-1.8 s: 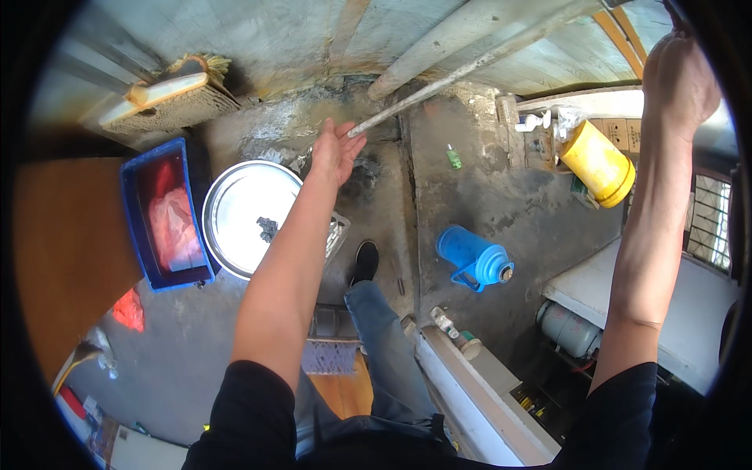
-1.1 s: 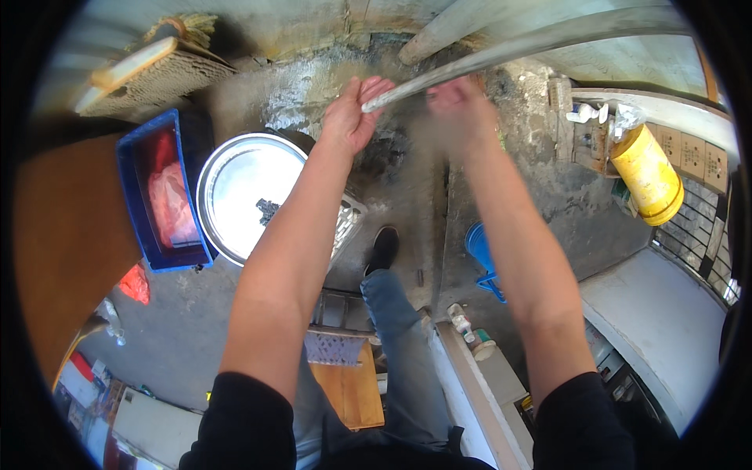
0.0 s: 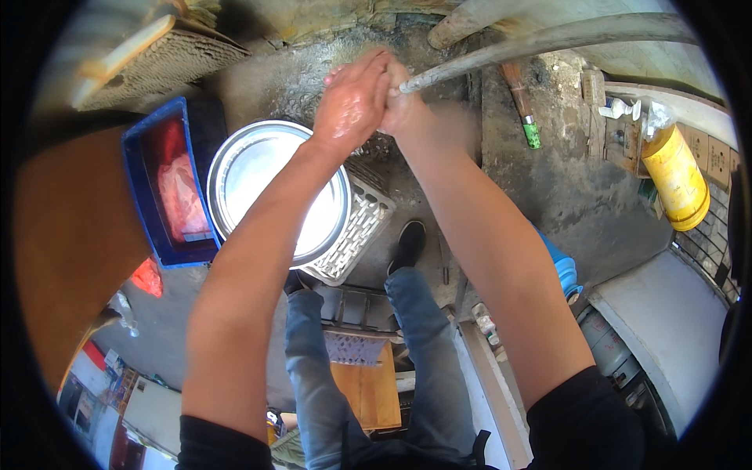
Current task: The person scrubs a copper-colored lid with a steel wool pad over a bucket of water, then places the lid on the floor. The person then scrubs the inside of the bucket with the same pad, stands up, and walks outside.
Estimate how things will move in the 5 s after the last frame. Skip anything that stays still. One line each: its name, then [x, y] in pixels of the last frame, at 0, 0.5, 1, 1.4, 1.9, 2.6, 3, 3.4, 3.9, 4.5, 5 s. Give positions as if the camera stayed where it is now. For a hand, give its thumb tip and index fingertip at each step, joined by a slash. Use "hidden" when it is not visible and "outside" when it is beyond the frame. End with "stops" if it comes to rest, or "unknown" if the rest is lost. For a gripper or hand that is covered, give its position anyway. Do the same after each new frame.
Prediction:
blue thermos flask: [562, 270] [562, 270] [562, 270] [553, 273] [566, 230] [565, 195] [565, 195] [565, 195] [565, 195] hidden hidden
right hand: [382, 53]/[352, 63] [510, 148]/[513, 122] [557, 331]/[578, 315] [541, 290]/[563, 271] [567, 241]/[580, 230] [616, 308]/[624, 291] unknown

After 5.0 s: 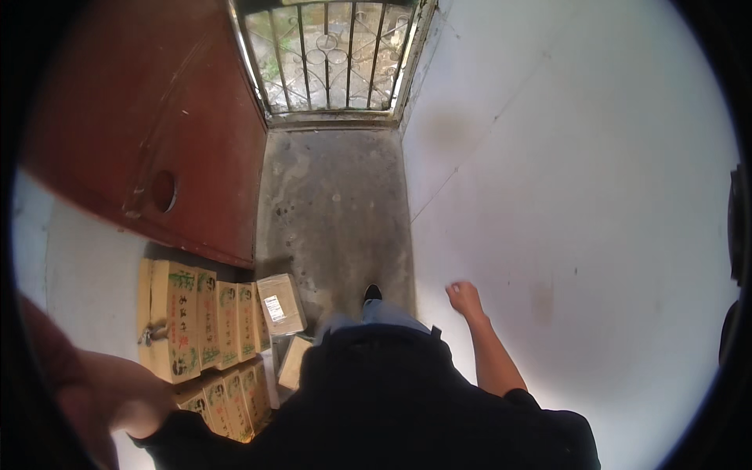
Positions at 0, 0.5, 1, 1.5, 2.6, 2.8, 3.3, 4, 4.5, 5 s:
barred metal screen door: [330, 59] [330, 59] [330, 59] [333, 11] outside [208, 49] stops
black work glove: hidden hidden hidden hidden [437, 45] [437, 45] [439, 44] outside outside outside
right hand: [440, 287]/[444, 287] [405, 84]/[408, 85] [423, 19]/[431, 18] [422, 15]/[421, 17] outside [385, 5]/[386, 0] [430, 57]/[436, 59] outside outside outside

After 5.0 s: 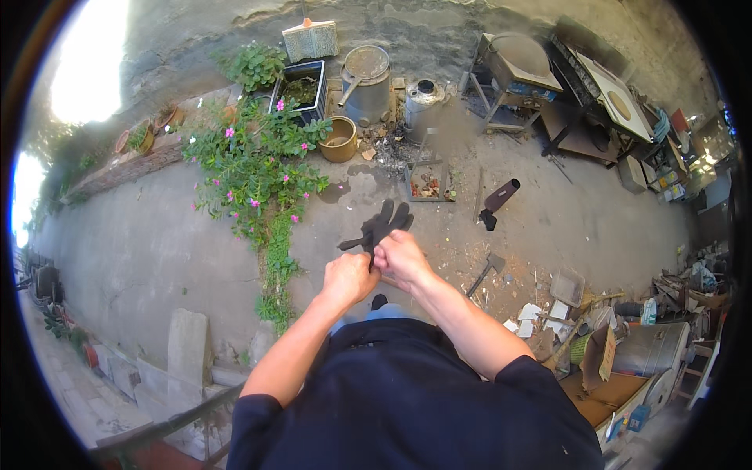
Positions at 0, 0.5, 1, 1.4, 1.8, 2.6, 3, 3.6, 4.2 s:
black work glove: [380, 229] [358, 107] [385, 74] [402, 75] hidden hidden hidden hidden hidden
left hand: [374, 270]/[364, 272] [365, 145]/[354, 152] [380, 126]/[371, 130] [407, 114]/[396, 116] [405, 130]/[405, 135] [356, 138]/[356, 143] [389, 155]/[393, 158] [368, 144]/[370, 149] [334, 142]/[335, 147]
right hand: [380, 239]/[378, 242] [371, 143]/[366, 137] [391, 106]/[386, 104] [397, 109]/[392, 108] [432, 149]/[428, 152] [465, 145]/[463, 147] [466, 188]/[466, 190] [476, 138]/[474, 141] [388, 90]/[387, 94]

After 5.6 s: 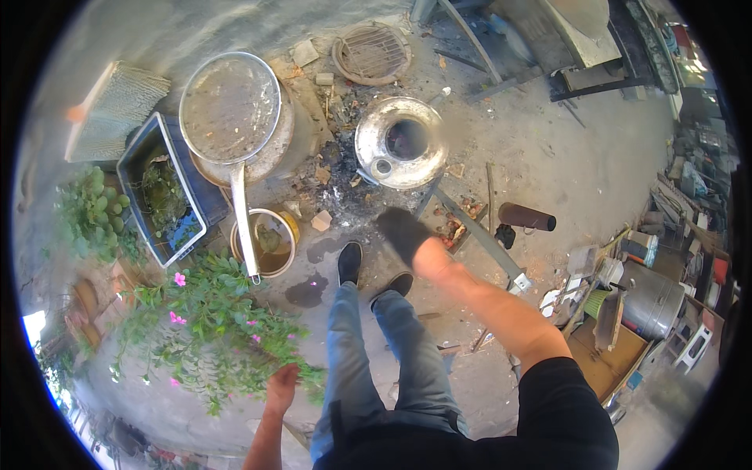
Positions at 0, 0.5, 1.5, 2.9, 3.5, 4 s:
metal chimney kettle: [401, 142] [399, 142] [380, 138] [420, 153] [429, 208] [386, 300]
left hand: [293, 371]/[295, 366] [298, 380]/[300, 376] [357, 201]/[351, 194] [406, 78]/[401, 97] [457, 63]/[415, 105] [373, 259]/[359, 274]
right hand: [396, 232]/[385, 224] [354, 189]/[350, 187] [448, 313]/[435, 296] [455, 458]/[454, 450] [463, 434]/[460, 428] [428, 467]/[424, 461]

